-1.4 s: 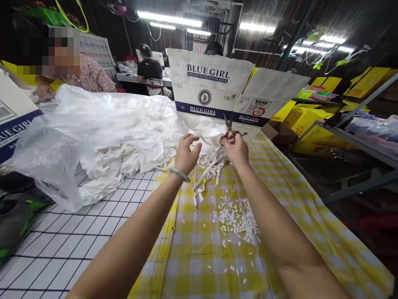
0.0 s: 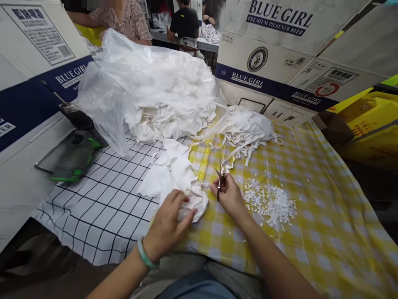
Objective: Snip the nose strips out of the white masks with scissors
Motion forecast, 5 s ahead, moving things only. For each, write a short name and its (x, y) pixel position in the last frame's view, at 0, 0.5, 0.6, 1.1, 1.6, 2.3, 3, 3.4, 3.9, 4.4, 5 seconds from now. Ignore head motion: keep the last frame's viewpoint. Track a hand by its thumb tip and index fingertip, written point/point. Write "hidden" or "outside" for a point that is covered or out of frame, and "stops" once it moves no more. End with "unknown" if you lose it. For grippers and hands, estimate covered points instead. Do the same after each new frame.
copper-handled scissors: (220, 179) (230, 177) (234, 197) (219, 184) (237, 182) (239, 222) (239, 223) (241, 224) (259, 233) (273, 217) (205, 182)
white fabric mask: (187, 184) (193, 170) (192, 171) (190, 183) (198, 183) (206, 187) (209, 187) (209, 186) (218, 191) (215, 188) (198, 202)
left hand: (194, 209)/(193, 203) (207, 195)/(214, 205) (206, 184)/(214, 190) (209, 212)/(209, 218) (209, 207)/(217, 213) (233, 206)/(237, 222) (234, 211)/(240, 222) (235, 211)/(240, 223) (262, 215)/(261, 230) (245, 223)/(240, 244) (210, 262)/(213, 273)
right hand: (208, 184)/(216, 181) (214, 175)/(224, 175) (214, 198)/(224, 201) (210, 191)/(216, 184) (217, 191)/(228, 186) (230, 237)/(248, 235) (231, 237)/(249, 239) (231, 235)/(250, 241) (250, 238)/(269, 253) (256, 222)/(261, 221) (205, 188)/(207, 186)

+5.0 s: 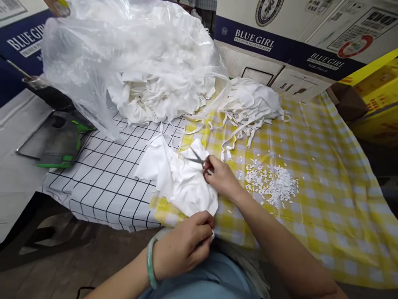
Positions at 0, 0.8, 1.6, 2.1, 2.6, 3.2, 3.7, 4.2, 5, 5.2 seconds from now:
copper-handled scissors: (203, 164) (346, 93) (272, 96) (237, 163) (245, 179) (238, 192) (233, 207) (233, 207) (247, 207) (259, 208)
white fabric mask: (196, 184) (232, 173) (214, 159) (209, 163) (213, 165) (215, 168) (219, 171) stops
left hand: (209, 239)/(212, 249) (180, 175)/(187, 174) (205, 208)/(207, 207) (219, 191)/(221, 195) (227, 191)/(227, 201) (223, 184)/(229, 197) (223, 194)/(223, 212) (224, 197)/(228, 214) (244, 196)/(249, 209) (260, 195)/(261, 210)
right hand: (204, 170)/(206, 168) (281, 135)/(299, 125) (235, 106)/(248, 113) (220, 177)/(230, 168) (231, 184)/(238, 179) (219, 206)/(227, 199) (222, 226)/(245, 223) (223, 224)/(245, 223) (239, 216)/(258, 225) (250, 214)/(268, 228)

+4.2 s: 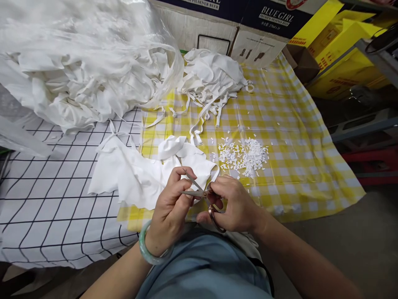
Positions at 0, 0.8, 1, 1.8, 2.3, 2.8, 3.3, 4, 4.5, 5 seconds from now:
copper-handled scissors: (205, 194) (221, 189) (234, 186) (227, 69) (212, 108) (161, 146) (178, 137) (220, 171) (196, 181) (212, 193)
white fabric mask: (185, 159) (182, 160) (180, 162) (182, 120) (216, 78) stops
white fabric mask: (119, 171) (119, 171) (119, 171) (119, 171) (119, 171) (150, 180) (133, 165) (147, 164) (132, 164) (151, 166)
left hand: (189, 188)/(196, 206) (211, 181)/(218, 193) (229, 175)/(232, 189) (153, 46)/(158, 66) (135, 113)/(143, 115) (129, 132)/(129, 134) (120, 194)/(105, 199) (173, 182)/(181, 188) (178, 176)/(189, 188) (199, 183)/(207, 193)
right hand: (195, 216)/(218, 206) (214, 200)/(233, 203) (226, 194)/(244, 201) (212, 90)/(215, 78) (199, 118)/(207, 113) (156, 154)/(164, 148) (152, 144)/(171, 139) (192, 176)/(207, 170) (173, 195)/(186, 187) (203, 209)/(219, 199)

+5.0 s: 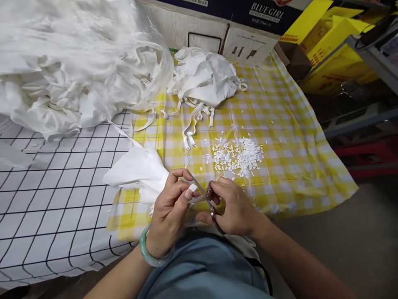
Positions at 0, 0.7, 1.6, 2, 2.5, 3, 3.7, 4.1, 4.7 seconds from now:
copper-handled scissors: (206, 197) (205, 197) (227, 190) (224, 184) (161, 157) (157, 172) (181, 192) (181, 191) (202, 187)
white fabric mask: (141, 172) (145, 172) (160, 174) (165, 181) (159, 184) (166, 196) (147, 186) (148, 186) (152, 185)
left hand: (190, 189)/(199, 199) (192, 190)/(195, 207) (223, 178)/(224, 190) (185, 171)/(187, 180) (144, 150)/(145, 159) (127, 171)/(141, 183) (158, 187)/(167, 200) (161, 189)/(172, 199) (181, 177)/(187, 193)
right hand: (196, 215)/(213, 203) (196, 215)/(213, 208) (217, 197)/(234, 206) (209, 190)/(219, 195) (156, 166)/(164, 157) (131, 191)/(151, 179) (173, 216)/(195, 202) (172, 213)/(196, 203) (193, 192)/(211, 197)

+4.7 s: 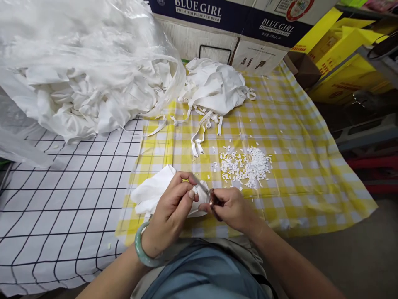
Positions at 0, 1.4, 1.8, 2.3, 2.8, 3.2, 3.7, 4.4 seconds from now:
copper-handled scissors: (210, 196) (170, 139) (134, 173) (152, 195) (206, 200) (204, 202) (202, 202) (237, 190)
white fabric mask: (160, 191) (216, 85) stops
white fabric mask: hidden (97, 115) (72, 171) (59, 185) (139, 178) (145, 176) (146, 176) (166, 176)
left hand: (192, 186)/(197, 202) (91, 150)/(109, 153) (66, 226)/(92, 215) (107, 217)/(133, 228) (183, 194)/(190, 213) (186, 195)/(193, 213) (185, 199)/(195, 215) (223, 181)/(225, 199)
right hand: (202, 201)/(219, 208) (151, 151)/(167, 149) (114, 187)/(121, 181) (118, 223)/(143, 207) (192, 221)/(213, 211) (191, 222)/(213, 214) (192, 221)/(213, 215) (225, 196)/(240, 205)

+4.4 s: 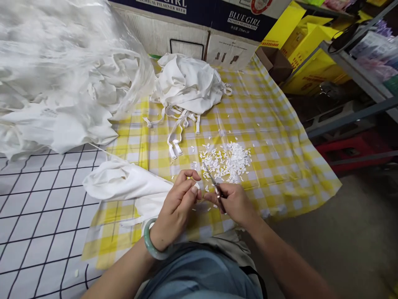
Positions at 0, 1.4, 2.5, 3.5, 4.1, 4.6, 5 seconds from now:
copper-handled scissors: (216, 189) (187, 209) (115, 185) (116, 186) (140, 204) (152, 219) (154, 219)
white fabric mask: (131, 187) (115, 194) (131, 218) (76, 234) (87, 218) (109, 205) (106, 206)
left hand: (198, 183)/(200, 201) (171, 209)/(177, 229) (82, 187)/(89, 192) (49, 244)/(87, 245) (84, 219)/(107, 232) (113, 222)/(128, 240) (114, 228)/(131, 246)
right hand: (204, 197)/(220, 204) (179, 233)/(200, 219) (100, 204)/(116, 191) (77, 214)/(103, 191) (106, 250)/(138, 219) (142, 251)/(167, 230) (146, 248)/(167, 230)

